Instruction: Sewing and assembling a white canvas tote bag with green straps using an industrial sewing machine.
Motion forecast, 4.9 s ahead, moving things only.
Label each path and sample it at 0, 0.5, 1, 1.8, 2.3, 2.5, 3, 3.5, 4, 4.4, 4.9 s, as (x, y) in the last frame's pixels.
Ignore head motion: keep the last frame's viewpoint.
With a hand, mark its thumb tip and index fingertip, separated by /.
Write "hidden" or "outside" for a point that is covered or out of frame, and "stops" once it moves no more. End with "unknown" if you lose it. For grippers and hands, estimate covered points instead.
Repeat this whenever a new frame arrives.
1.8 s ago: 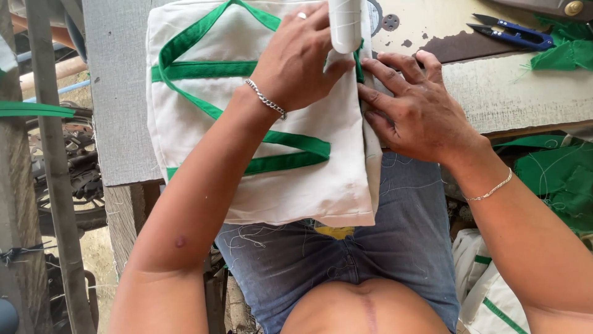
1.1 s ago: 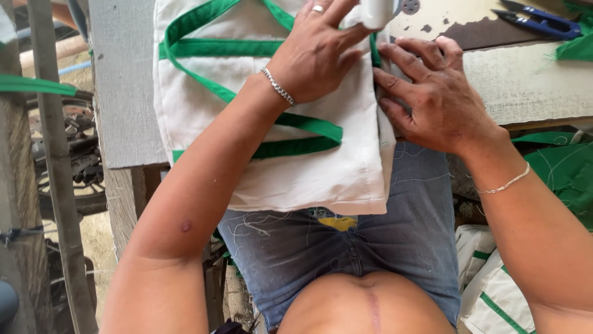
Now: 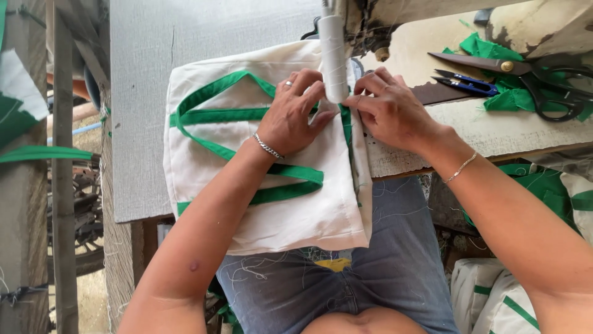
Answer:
white canvas tote bag with green straps: (265, 148) (268, 148) (267, 151) (266, 153) (264, 152) (263, 153) (264, 154) (268, 154) (275, 148) (277, 146) (280, 143)
left hand: (330, 113)/(325, 101) (324, 98)/(313, 96) (327, 112)/(342, 99) (328, 119)/(345, 102) (330, 119)/(353, 95) (331, 119)/(349, 100) (333, 116)/(342, 105) (334, 116)/(334, 106) (332, 112)/(341, 93) (345, 123)/(349, 113) (348, 142)/(350, 125)
right hand: (358, 106)/(345, 103) (354, 108)/(346, 105) (356, 104)/(349, 102) (362, 93)/(359, 95) (354, 96)/(357, 98) (353, 96)/(356, 100) (350, 111)/(348, 111) (346, 114)/(339, 106) (346, 109)/(335, 95) (357, 110)/(347, 93) (367, 127)/(351, 112)

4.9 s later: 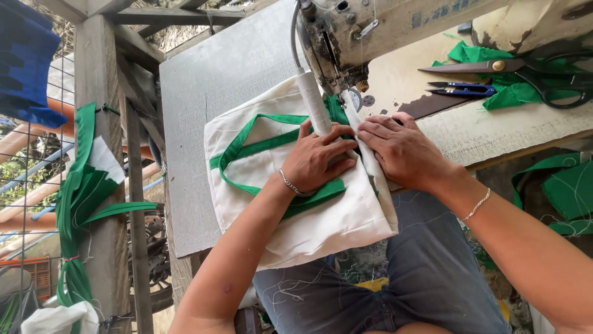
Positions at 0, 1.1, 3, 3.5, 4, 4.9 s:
white canvas tote bag with green straps: (296, 174) (299, 183) (303, 170) (278, 165) (278, 167) (283, 168)
left hand: (356, 165)/(355, 149) (393, 269)/(383, 204) (379, 257)/(368, 203) (249, 214)/(250, 207) (357, 211)/(334, 205) (369, 253)/(362, 208)
right hand: (373, 148)/(357, 137) (391, 253)/(388, 249) (405, 228)/(401, 214) (350, 235)/(362, 236) (370, 254)/(371, 244) (376, 248)/(370, 248)

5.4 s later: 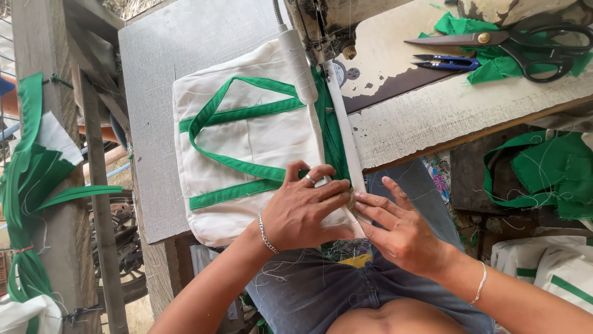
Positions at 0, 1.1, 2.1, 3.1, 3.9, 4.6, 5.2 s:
white canvas tote bag with green straps: (264, 147) (270, 147) (272, 146) (265, 122) (258, 92) (247, 91) (245, 68)
left hand: (357, 235)/(350, 199) (342, 185)/(344, 144) (359, 218)/(357, 168) (337, 171)/(344, 135) (329, 136)/(324, 123) (342, 167)/(331, 139) (329, 133)/(321, 115)
right hand: (359, 228)/(353, 223) (366, 225)/(360, 219) (380, 226)/(370, 217) (365, 186)/(356, 178) (348, 157)/(341, 146) (346, 159)/(346, 154) (340, 129)/(333, 123)

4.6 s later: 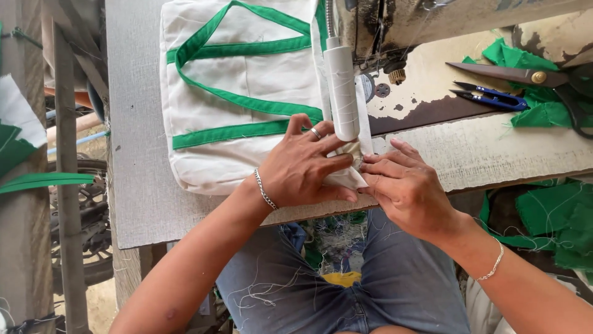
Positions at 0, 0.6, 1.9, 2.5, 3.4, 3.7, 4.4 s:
white canvas tote bag with green straps: (259, 93) (260, 64) (260, 87) (257, 87) (257, 91) (255, 86) (252, 64)
left hand: (360, 203)/(348, 164) (347, 156)/(340, 134) (373, 200)/(361, 145) (369, 205)/(348, 161) (372, 202)/(351, 153) (368, 197)/(346, 147) (359, 167)/(357, 101)
right hand: (361, 187)/(362, 182) (357, 151)/(353, 144) (366, 169)/(364, 164) (368, 170)/(365, 166) (369, 170)/(364, 165) (370, 166)/(360, 159) (362, 134)/(355, 130)

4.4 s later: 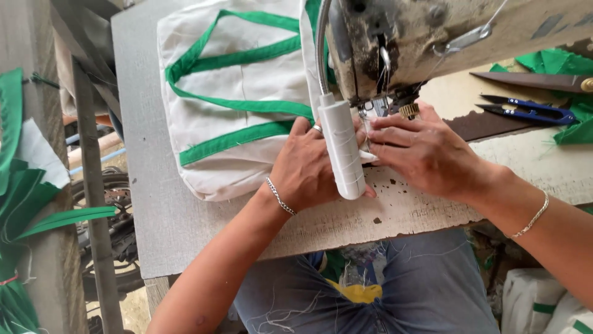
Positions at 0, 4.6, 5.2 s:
white canvas tote bag with green straps: (255, 97) (239, 104) (181, 110)
left hand: (375, 199)/(369, 127) (368, 186)/(347, 154) (279, 166)/(285, 151)

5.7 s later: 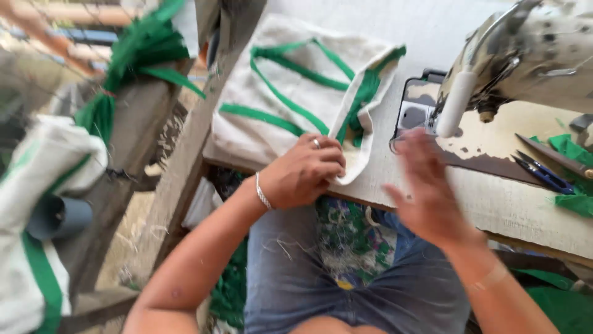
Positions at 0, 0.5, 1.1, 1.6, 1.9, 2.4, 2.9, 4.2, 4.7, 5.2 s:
white canvas tote bag with green straps: (301, 97) (311, 106) (277, 143) (287, 251) (307, 292) (309, 216) (313, 222) (317, 266) (330, 265) (364, 253)
left hand: (333, 182)/(336, 179) (298, 158)/(298, 156) (216, 155)/(222, 160) (22, 185)/(54, 165) (68, 167)/(55, 146) (250, 136)/(247, 124) (211, 196)/(200, 200) (183, 230)/(208, 207) unknown
right hand: (398, 190)/(412, 148) (403, 163)/(412, 183) (342, 183)/(346, 162) (462, 286)/(476, 261) (547, 295)/(527, 271) (409, 194)/(416, 164) (424, 250)/(427, 241) (459, 295)/(448, 294) (478, 267)/(471, 265) (567, 277)/(567, 272)

